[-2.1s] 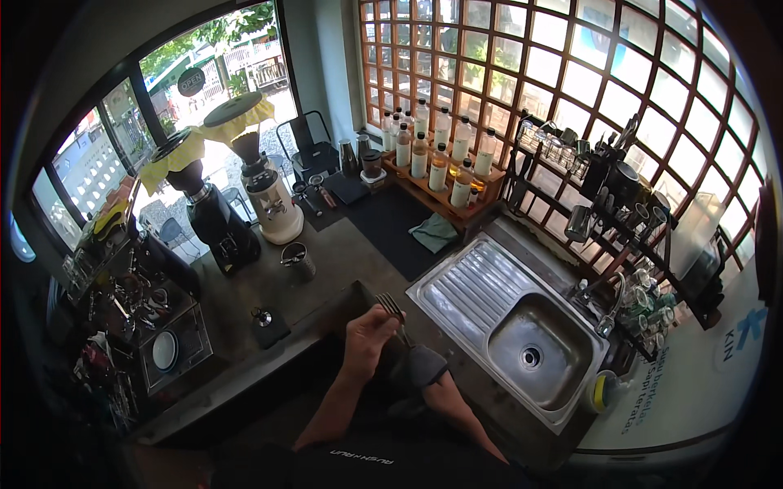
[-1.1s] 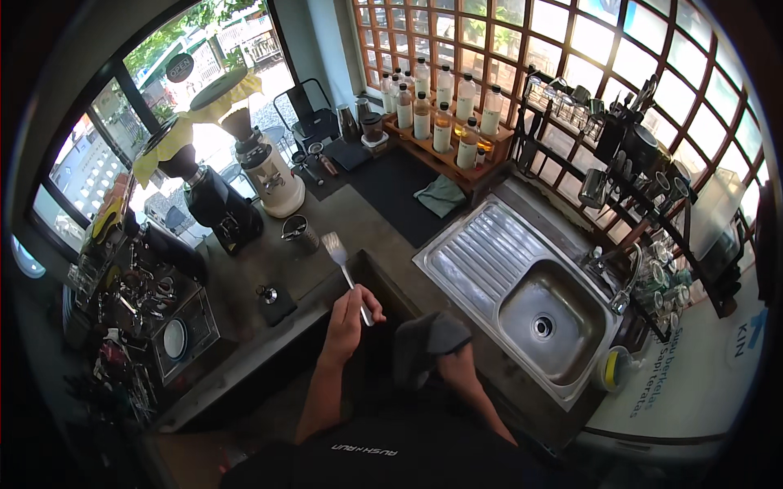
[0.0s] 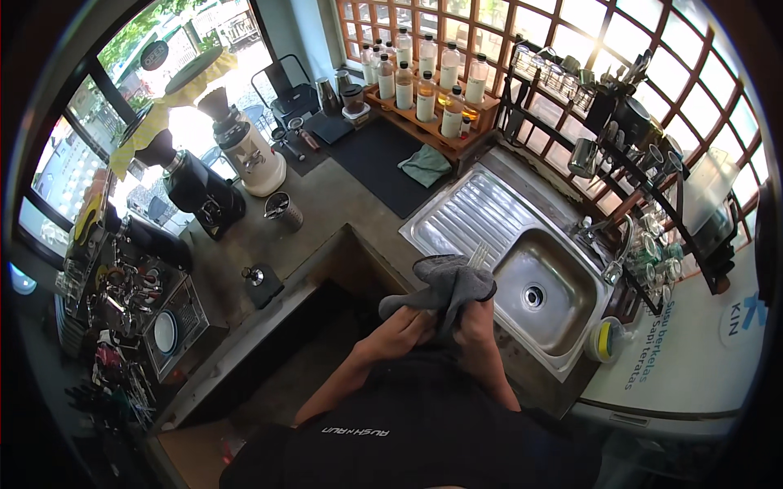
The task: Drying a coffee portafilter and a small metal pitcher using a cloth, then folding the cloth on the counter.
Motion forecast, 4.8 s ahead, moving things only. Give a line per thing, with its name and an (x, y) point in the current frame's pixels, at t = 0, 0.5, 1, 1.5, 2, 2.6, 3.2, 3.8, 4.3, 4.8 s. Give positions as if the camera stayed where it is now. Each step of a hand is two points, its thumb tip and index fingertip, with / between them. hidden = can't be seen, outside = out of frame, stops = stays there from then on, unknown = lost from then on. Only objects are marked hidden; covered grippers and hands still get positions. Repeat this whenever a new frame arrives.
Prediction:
metal fork: (470, 270) (447, 310) (418, 255) hidden hidden hidden hidden hidden hidden hidden
grey and yellow cloth: (445, 287) (470, 271) (400, 279) (367, 259) (340, 194) (280, 188) (284, 206) (285, 211) (287, 215) (304, 201)
left hand: (434, 309)/(430, 325) (431, 321)/(419, 341) (392, 289)/(408, 302) (356, 284)/(373, 300) (297, 259)/(309, 269) (281, 213)/(282, 207) (273, 227)/(268, 221) (275, 220)/(272, 211) stops
right hand: (456, 280)/(445, 273) (509, 251)/(491, 241) (404, 281)/(399, 273) (373, 243)/(368, 233) (336, 181)/(347, 171) (275, 183)/(278, 178) (284, 195)/(283, 192) (290, 206)/(286, 202) (284, 214)/(283, 209) (305, 189)/(303, 183)

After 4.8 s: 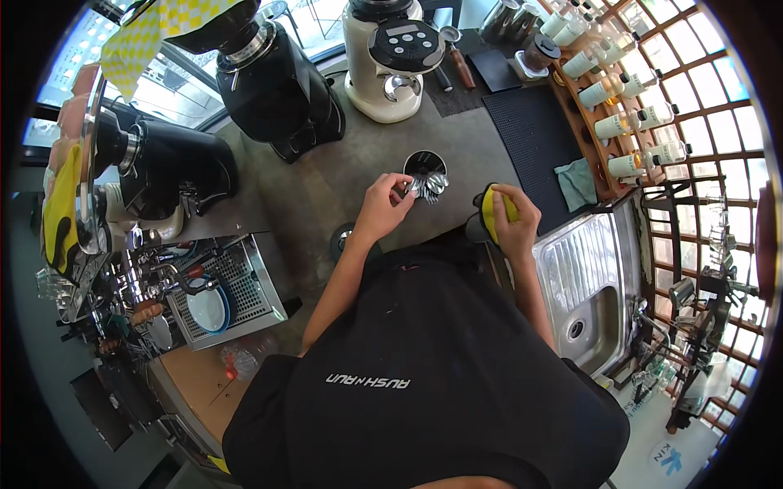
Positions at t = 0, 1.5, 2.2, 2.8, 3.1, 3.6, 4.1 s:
grey and yellow cloth: (489, 214) (447, 217) (446, 218) (444, 219) (444, 217) (449, 214) (452, 210)
right hand: (495, 195)/(497, 185) (431, 204)/(446, 175) (443, 184)/(446, 180) (435, 199)/(437, 181) (435, 198)/(438, 180) (437, 197)/(443, 177) (446, 198)/(440, 178)

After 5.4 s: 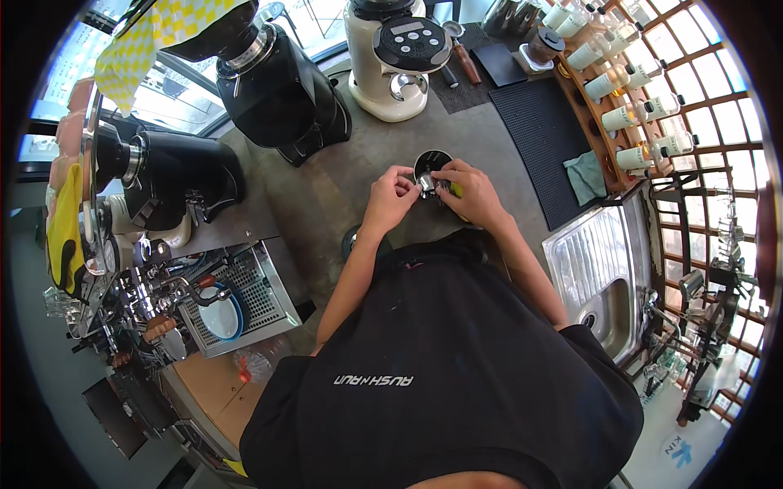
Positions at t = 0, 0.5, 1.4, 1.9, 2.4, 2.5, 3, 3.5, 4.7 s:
bunch of metal spoons: (425, 183) (425, 183) (423, 179) (423, 174) (425, 169) (426, 169) (429, 171) (436, 166) (426, 172)
left hand: (418, 187)/(412, 173) (416, 185)/(413, 182) (426, 187)/(419, 167) (424, 178)/(421, 161) (425, 169)/(421, 157) (424, 170)/(421, 158) (417, 178)/(430, 162) (423, 170)/(436, 153) (418, 178)/(427, 162)
right hand: (442, 192)/(436, 176) (436, 191)/(436, 173) (430, 202)/(442, 187) (428, 201)/(438, 189) (436, 194)/(442, 182) (438, 195)/(443, 184) (440, 192)/(439, 179) (445, 188)/(450, 176) (449, 187)/(448, 175)

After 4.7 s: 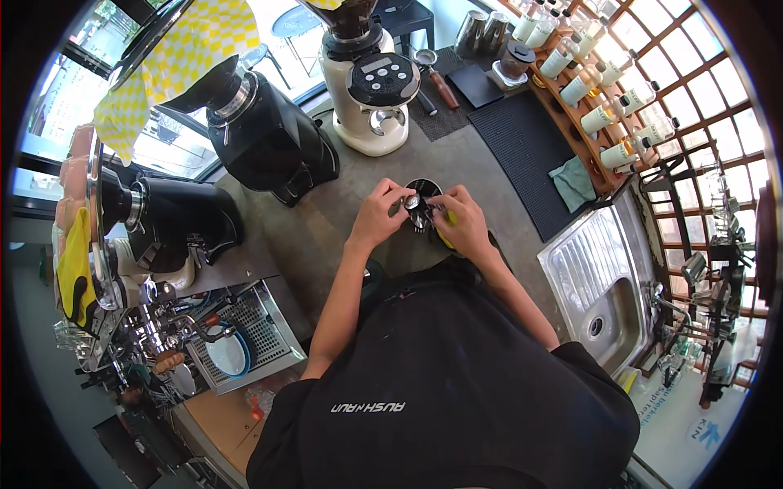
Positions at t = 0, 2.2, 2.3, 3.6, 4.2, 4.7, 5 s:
bunch of metal spoons: (412, 202) (414, 186) (413, 186) (419, 200) (419, 205) (419, 203) (419, 197)
left hand: (406, 208)/(413, 192) (408, 189)/(414, 177) (408, 188)/(414, 176) (412, 207)/(418, 191) (412, 208)/(420, 193) (413, 206)/(421, 190) (410, 201)/(420, 187)
right hand: (436, 214)/(433, 202) (430, 228)/(428, 213) (429, 227)/(426, 212) (433, 211)/(438, 200) (434, 199)/(434, 191) (432, 203)/(431, 193) (456, 191)/(456, 186)

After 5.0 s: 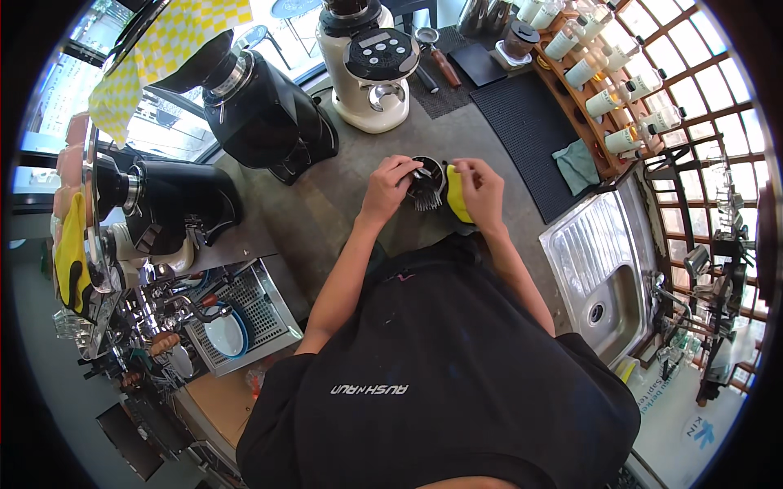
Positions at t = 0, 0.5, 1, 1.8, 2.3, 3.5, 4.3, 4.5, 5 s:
grey and yellow cloth: (458, 196) (449, 206) (447, 204) (450, 211) (450, 238) (449, 223) (449, 233) (456, 242) (459, 243)
bunch of metal spoons: (418, 174) (415, 163) (420, 161) (405, 151) (405, 179) (401, 183) stops
left hand: (409, 177)/(420, 163) (406, 164)/(412, 151) (410, 166)/(419, 151) (373, 142)/(377, 141) (373, 159)/(382, 144) (372, 167)/(370, 152) (371, 170)/(366, 154) (371, 169)/(367, 153) (379, 169)/(377, 150)
right hand: (457, 167)/(456, 163) (434, 179)/(433, 159) (432, 166)/(430, 157) (423, 171)/(427, 150) (421, 201)/(418, 194) (428, 201)/(431, 179) (423, 211)/(429, 201) (423, 214)/(428, 205) (437, 205)/(429, 208)

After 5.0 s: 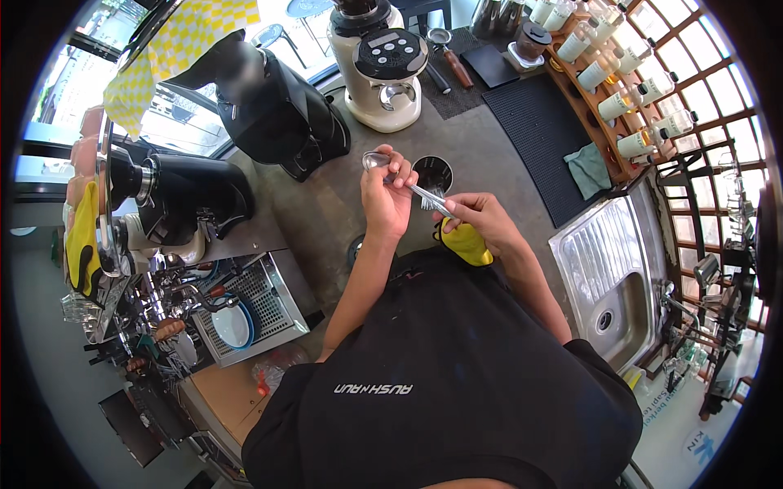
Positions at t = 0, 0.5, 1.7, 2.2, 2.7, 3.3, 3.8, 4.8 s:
grey and yellow cloth: (466, 243) (467, 246) (454, 229) (457, 221) (462, 241) (459, 244) (460, 246) (467, 238)
left hand: (388, 167)/(387, 148) (392, 165)/(392, 154) (386, 163)/(389, 160) (376, 161)/(378, 159) (372, 158)/(375, 155) (373, 159)/(377, 156) (380, 155)/(389, 150) (399, 154)/(400, 150)
right hand: (445, 204)/(437, 208) (433, 221)/(437, 200) (433, 216)/(447, 216) (437, 211)/(442, 201) (439, 206)/(438, 204) (440, 208)/(434, 221) (443, 212)/(437, 219) (450, 204)/(448, 203)

